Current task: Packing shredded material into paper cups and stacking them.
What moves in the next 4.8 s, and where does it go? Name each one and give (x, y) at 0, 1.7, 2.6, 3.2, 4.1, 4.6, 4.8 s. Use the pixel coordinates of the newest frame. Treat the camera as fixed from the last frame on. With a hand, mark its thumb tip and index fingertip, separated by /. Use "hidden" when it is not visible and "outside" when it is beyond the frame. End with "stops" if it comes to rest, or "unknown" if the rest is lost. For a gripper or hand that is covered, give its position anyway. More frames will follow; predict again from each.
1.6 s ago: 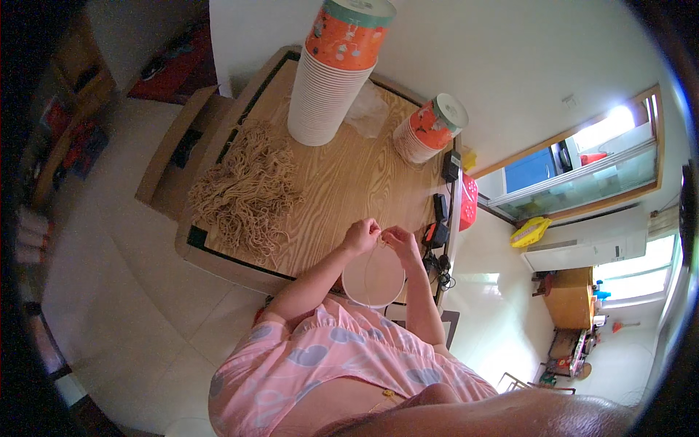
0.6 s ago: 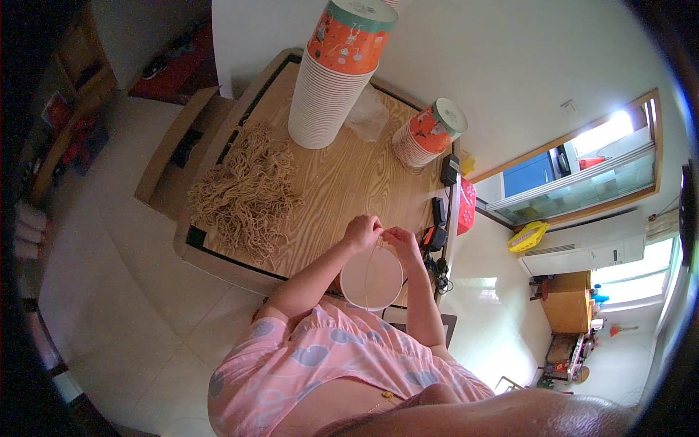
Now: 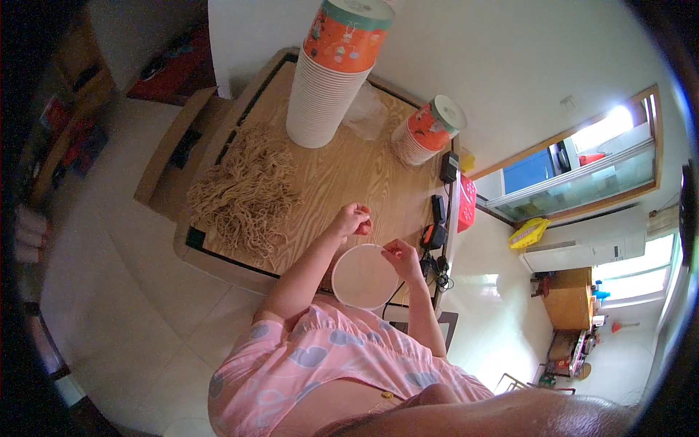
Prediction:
orange paper cup with green band: (365, 276) (364, 277) (362, 274) (362, 273) (362, 275) (364, 266) (361, 249)
piece of tan twine: (369, 243) (367, 250) (369, 261) (371, 259) (372, 259) (374, 242) (375, 233)
left hand: (368, 213)/(368, 215) (367, 242)/(363, 242) (369, 258)/(366, 254) (373, 254)/(370, 250) (373, 252)/(373, 245) (385, 244)/(391, 234) (374, 228)/(376, 214)
right hand: (383, 253)/(386, 251) (376, 253)/(378, 255) (381, 269)/(384, 264) (381, 266)/(382, 261) (381, 265)/(382, 258) (385, 242)/(392, 228) (381, 244)/(379, 243)

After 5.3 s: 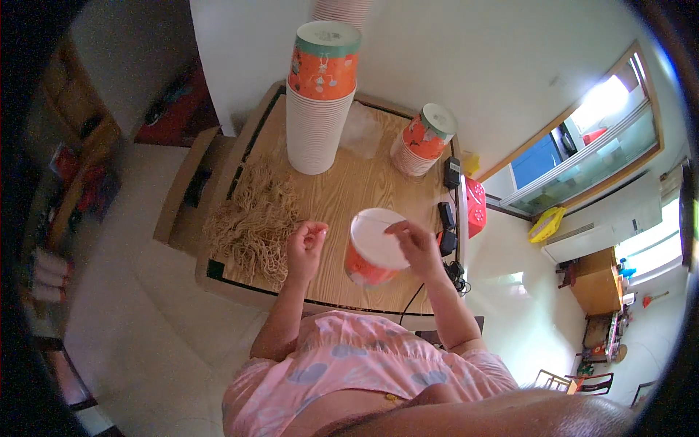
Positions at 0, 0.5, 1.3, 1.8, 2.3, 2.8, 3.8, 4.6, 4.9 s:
orange paper cup with green band: (377, 247) (361, 262) (383, 242) (390, 231) (449, 157) (469, 111) (442, 123) (436, 128) (437, 129)
piece of tan twine: (377, 222) (381, 247) (386, 279) (374, 265) hidden hidden hidden hidden hidden
left hand: (323, 229)/(323, 227) (351, 245)/(331, 221) (348, 247)/(351, 231) (354, 236)/(360, 210) (354, 225)/(347, 207) (349, 234)/(345, 221) stops
right hand: (397, 233)/(390, 235) (385, 240)/(378, 241) (419, 229)/(418, 220) (424, 214)/(423, 197) (479, 166)/(480, 152) (489, 122)/(489, 113) (459, 128)/(456, 117) (452, 133)/(449, 122) (452, 136)/(447, 124)

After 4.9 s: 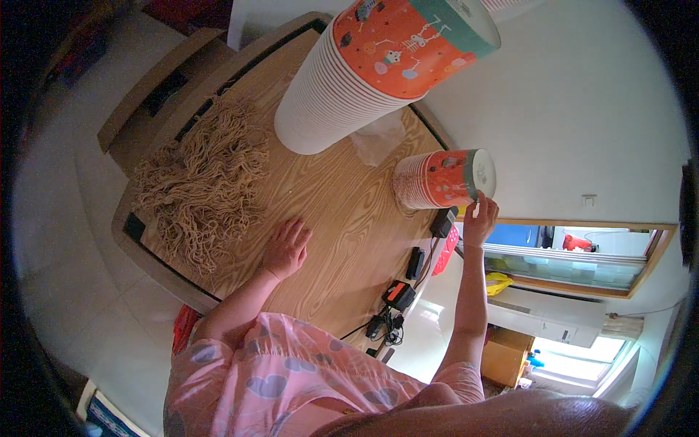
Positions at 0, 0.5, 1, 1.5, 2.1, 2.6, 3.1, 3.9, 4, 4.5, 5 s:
orange paper cup with green band: (460, 178) (460, 179) (479, 212) stops
orange paper cup with green band: (413, 39) (413, 39) (413, 39) (408, 37) (398, 34) outside (323, 255) (318, 275) (317, 275) (307, 298) (307, 298)
piece of tan twine: hidden hidden hidden hidden hidden hidden hidden hidden (221, 171) (279, 272) (305, 316)
left hand: (305, 248)/(309, 232) (303, 248)/(308, 232) (304, 245)/(307, 231) (334, 32)/(329, 32) (326, 34)/(318, 40) outside (246, 187)/(245, 183) (222, 175)/(217, 174) (223, 171)/(218, 169) (295, 252)/(294, 244) (276, 324)/(273, 321)
right hand: (476, 205)/(481, 191) (467, 207)/(479, 192) (462, 211)/(478, 191) (433, 98)/(426, 97) (419, 90)/(418, 95) (486, 68)/(477, 68) (364, 293)/(364, 289) (354, 303)/(347, 304) (351, 305)/(344, 304) (336, 314)/(323, 309) (345, 306)/(333, 303)

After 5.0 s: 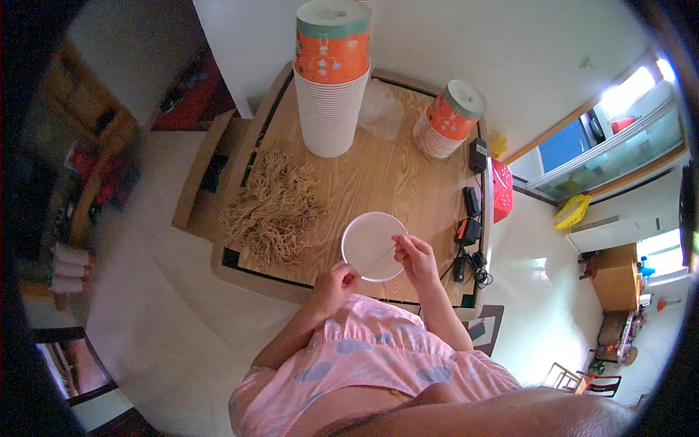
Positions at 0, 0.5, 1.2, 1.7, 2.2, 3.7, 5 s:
piece of tan twine: (377, 260) (396, 246) (405, 239) (399, 239) (394, 226) stops
left hand: (357, 277)/(354, 276) (397, 259)/(391, 232) (399, 239)/(398, 239) (398, 240)/(398, 239) (390, 229)/(390, 229) (388, 226)/(388, 227) (391, 222)/(389, 218)
right hand: (404, 238)/(394, 240) (403, 244)/(395, 241) (419, 233)/(416, 231) (408, 240)/(407, 240) (404, 226)/(403, 220) (404, 224)/(396, 224) (402, 217)/(400, 218)

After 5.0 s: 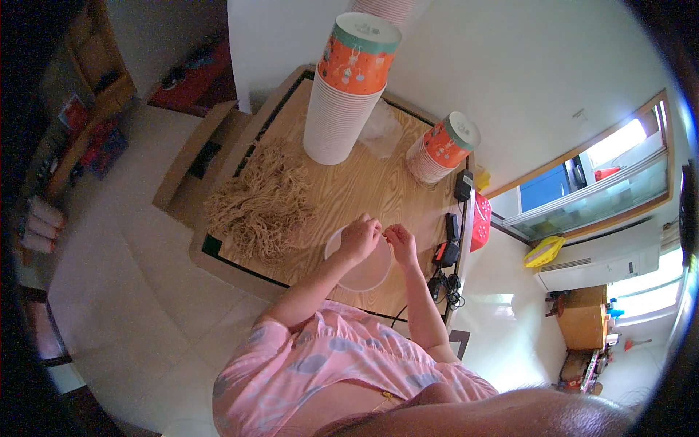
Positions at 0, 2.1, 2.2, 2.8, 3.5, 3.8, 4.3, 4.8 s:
orange paper cup with green band: (359, 259) (362, 286) stops
piece of tan twine: (382, 235) (368, 248) (368, 249) (368, 246) (370, 248) (361, 249) stops
left hand: (378, 235)/(376, 230) (366, 246)/(365, 246) stops
right hand: (388, 231)/(386, 232) (375, 251)/(378, 249) (374, 252)/(377, 250) (370, 250)/(374, 250) (374, 250)/(378, 246) (367, 256)/(370, 251) (366, 258)/(366, 251) (366, 252)/(369, 249)

